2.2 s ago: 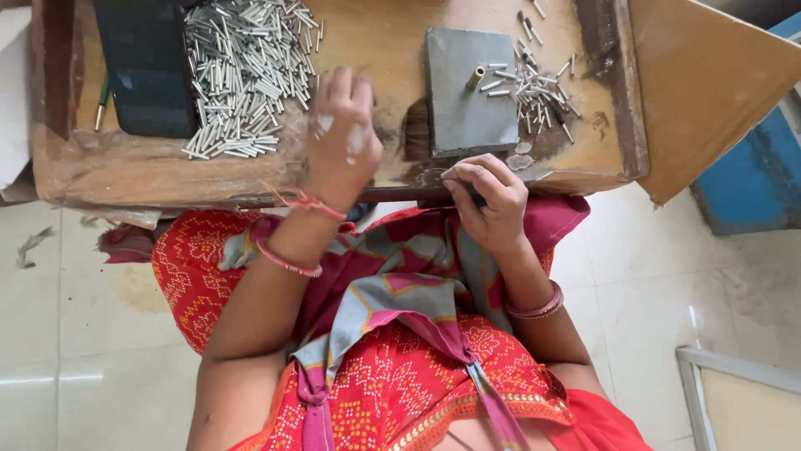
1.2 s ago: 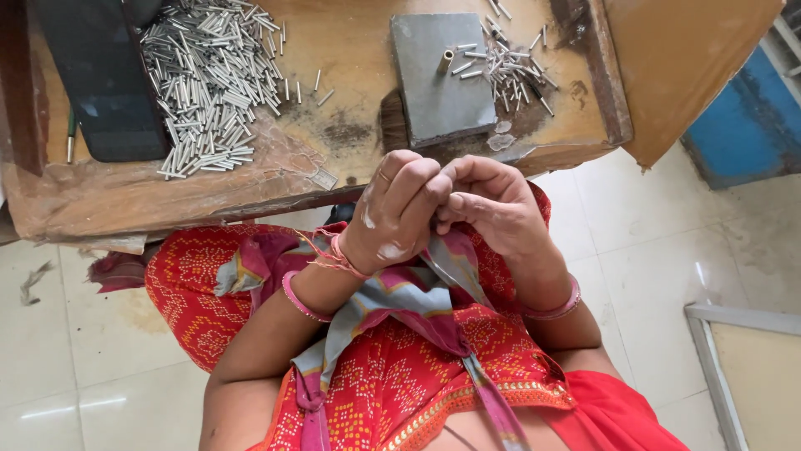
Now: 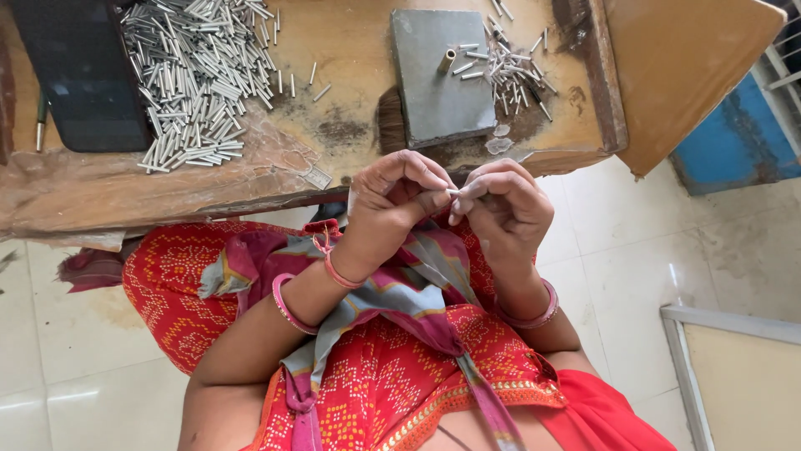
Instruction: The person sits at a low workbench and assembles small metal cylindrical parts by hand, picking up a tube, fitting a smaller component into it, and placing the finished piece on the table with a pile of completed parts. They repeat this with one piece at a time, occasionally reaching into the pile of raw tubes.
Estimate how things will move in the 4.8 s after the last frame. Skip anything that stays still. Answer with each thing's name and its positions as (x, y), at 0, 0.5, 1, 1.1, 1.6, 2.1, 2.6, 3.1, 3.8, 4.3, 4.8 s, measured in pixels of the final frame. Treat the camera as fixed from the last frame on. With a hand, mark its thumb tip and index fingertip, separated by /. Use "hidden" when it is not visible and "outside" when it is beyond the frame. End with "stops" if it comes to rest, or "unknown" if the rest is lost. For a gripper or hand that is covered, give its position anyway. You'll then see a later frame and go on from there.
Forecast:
left hand: (445, 196)/(436, 190) (447, 201)/(437, 196) (440, 201)/(433, 196) (441, 202)/(432, 195) (441, 206)/(433, 198) (442, 203)/(436, 197) (441, 202)/(434, 195) (445, 204)/(440, 195) (449, 204)/(446, 197) (451, 211)/(444, 203) (451, 212)/(443, 203)
right hand: (470, 197)/(473, 191) (472, 197)/(470, 193) (458, 203)/(463, 198) (458, 202)/(460, 197) (456, 199)/(458, 194) (453, 203)/(457, 196) (450, 201)/(458, 196) (452, 201)/(460, 194) (456, 205)/(456, 196) (459, 209)/(458, 198) (458, 212)/(460, 200)

